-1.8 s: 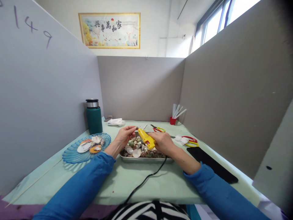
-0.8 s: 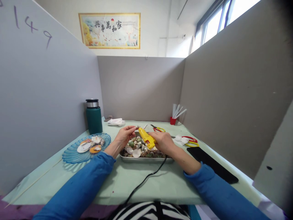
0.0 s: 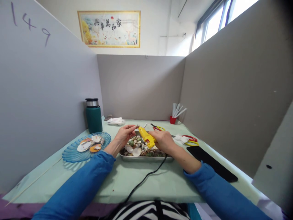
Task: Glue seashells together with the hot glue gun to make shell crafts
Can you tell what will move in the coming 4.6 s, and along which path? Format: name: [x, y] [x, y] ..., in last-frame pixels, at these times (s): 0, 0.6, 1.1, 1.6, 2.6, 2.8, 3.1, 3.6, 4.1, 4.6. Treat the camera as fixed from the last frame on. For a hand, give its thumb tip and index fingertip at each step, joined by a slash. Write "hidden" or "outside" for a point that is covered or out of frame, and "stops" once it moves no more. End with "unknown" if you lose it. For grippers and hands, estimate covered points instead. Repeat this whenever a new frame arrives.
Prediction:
yellow hot glue gun: [147, 137] [147, 137] [148, 135] [152, 148] stops
small white seashell: [136, 128] [137, 127] [136, 126] [137, 127] [133, 124] [131, 122] [132, 123] [138, 125] [139, 127] [140, 126]
small green patterned seashell: hidden hidden hidden hidden hidden [134, 135] [138, 130] [142, 126] stops
left hand: [136, 127]/[135, 126] [136, 127]/[135, 126] [135, 127]/[134, 126] [136, 127]/[136, 127] [133, 125]/[132, 124] [131, 123]/[130, 122] [134, 123]/[132, 123] [138, 127]/[138, 125] [140, 129]/[141, 128] [140, 130]/[142, 129]
right hand: [155, 140]/[148, 134] [155, 141]/[148, 135] [156, 139]/[150, 134] [155, 154]/[150, 145] [141, 137]/[139, 137] [136, 139]/[135, 138] [141, 132]/[140, 130] [144, 129]/[144, 125] stops

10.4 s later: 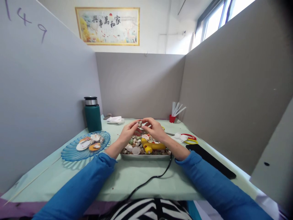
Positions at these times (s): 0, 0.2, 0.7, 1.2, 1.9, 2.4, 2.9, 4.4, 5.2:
right hand: [143, 126]/[141, 122] [144, 125]/[142, 125] [143, 126]/[143, 127] [142, 128]/[142, 128] [142, 128]/[142, 130] [143, 127]/[143, 129] [144, 126]/[143, 127] [141, 130]/[141, 124] [141, 129]/[142, 125]

